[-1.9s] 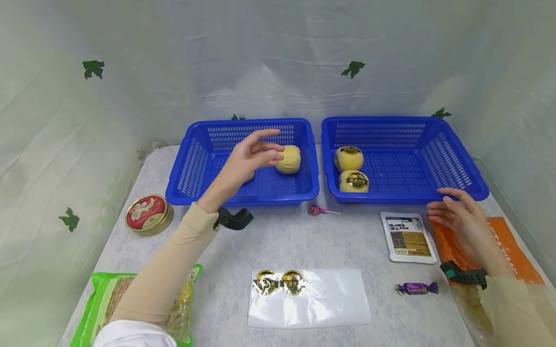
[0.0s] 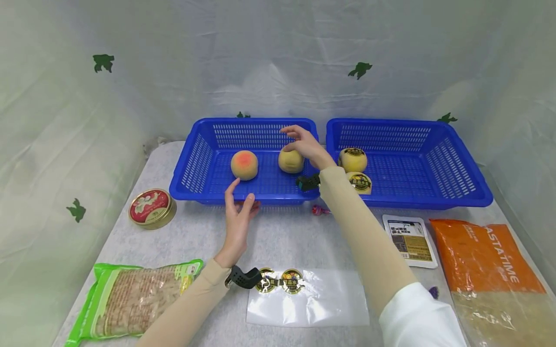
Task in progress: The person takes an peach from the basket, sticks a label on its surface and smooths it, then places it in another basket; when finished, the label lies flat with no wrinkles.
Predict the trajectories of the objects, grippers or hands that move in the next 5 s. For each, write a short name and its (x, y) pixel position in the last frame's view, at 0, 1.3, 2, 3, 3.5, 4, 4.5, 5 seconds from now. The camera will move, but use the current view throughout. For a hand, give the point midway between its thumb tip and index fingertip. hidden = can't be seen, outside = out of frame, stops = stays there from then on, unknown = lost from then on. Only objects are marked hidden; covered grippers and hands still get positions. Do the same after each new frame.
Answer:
yellow peach with pink blush: (291, 160) (281, 165) (295, 165) (321, 237) stops
left hand: (237, 187) (237, 188) (237, 188) (238, 188) (238, 188) (240, 190) (269, 295) (269, 303)
right hand: (275, 140) (268, 159) (283, 157) (312, 233) (310, 235) (314, 232) (301, 251) (284, 282)

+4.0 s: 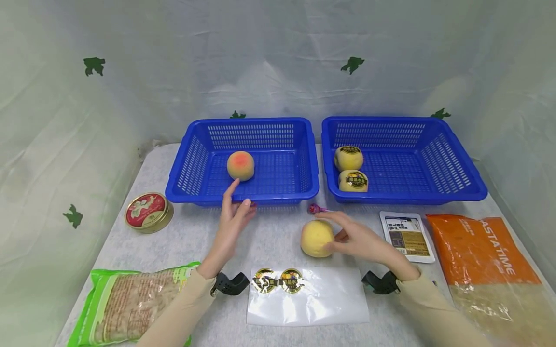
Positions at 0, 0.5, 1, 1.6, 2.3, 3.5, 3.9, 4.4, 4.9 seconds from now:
round gold and black label: (291, 280) (291, 280) (291, 280) (292, 284) (315, 238) (319, 237) stops
left hand: (237, 192) (269, 296) (269, 304) (269, 304) (274, 295) (305, 233) (310, 235) (307, 234) (306, 230)
right hand: (312, 231) (299, 251) (284, 282) (288, 287) (311, 232) (312, 229) (315, 225) (311, 227) (312, 232)

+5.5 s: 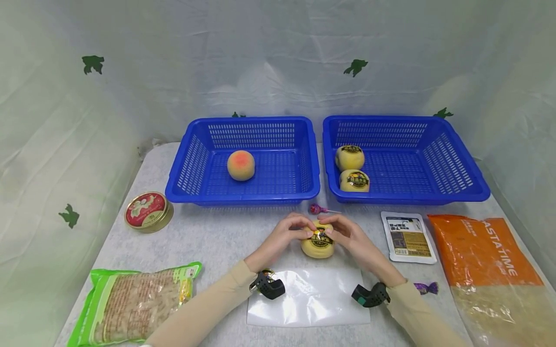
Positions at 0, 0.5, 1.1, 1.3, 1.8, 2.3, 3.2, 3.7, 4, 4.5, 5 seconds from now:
yellow peach with pink blush: (317, 240) (317, 241) (319, 241) (319, 241) (321, 242) (318, 242) (369, 195) (392, 163) (391, 168) (391, 178) (386, 182)
round gold and black label: (321, 236) (321, 238) (320, 238) (321, 238) (324, 240) (322, 238) (371, 191) (396, 155) (396, 161) (398, 172) (393, 181)
left hand: (306, 229) (306, 230) (308, 239) (308, 237) (309, 235) (317, 239) (367, 192) (393, 157) (392, 163) (392, 175) (383, 169)
right hand: (314, 226) (313, 224) (312, 232) (314, 228) (323, 223) (410, 200) (436, 195) stops

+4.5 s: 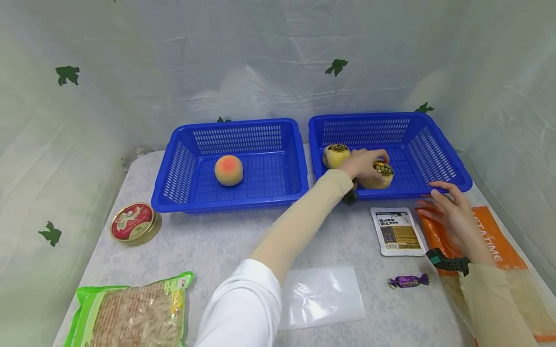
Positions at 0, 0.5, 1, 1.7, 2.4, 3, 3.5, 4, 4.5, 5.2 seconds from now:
peach with bright red patch: (228, 171) (228, 171) (228, 171) (228, 171) (228, 171) (228, 171) (227, 171) (233, 171) (236, 174) (237, 156)
left hand: (378, 171) (369, 166) (338, 149) (240, 195) (215, 193) stops
right hand: (421, 188) (421, 188) (423, 188) (401, 182) (271, 154) (220, 144) (214, 162) (224, 169) (222, 173) (223, 147)

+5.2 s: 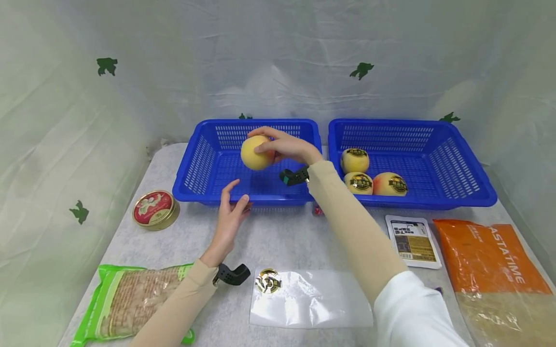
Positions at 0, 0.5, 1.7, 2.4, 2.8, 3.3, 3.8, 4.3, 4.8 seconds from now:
peach with bright red patch: (257, 152) (283, 153) (322, 241) stops
round gold and black label: (268, 281) (268, 281) (268, 281) (268, 281) (268, 281) (268, 281) (270, 282) (271, 288) (315, 250)
left hand: (234, 188) (235, 188) (236, 188) (249, 210) (258, 300) (257, 312) unknown
right hand: (244, 143) (274, 144) (314, 236) (316, 233) (302, 241) (269, 281) (263, 287) (267, 280) (308, 239)

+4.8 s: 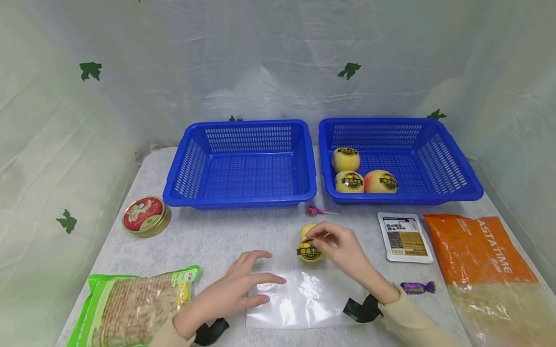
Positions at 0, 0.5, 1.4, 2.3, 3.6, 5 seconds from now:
round gold and black label: (308, 251) (316, 242) stops
left hand: (270, 290) (300, 243) (304, 235) (307, 233) (309, 241) (303, 235)
right hand: (301, 239) (310, 230) (312, 230) (311, 236) (315, 232) (315, 231)

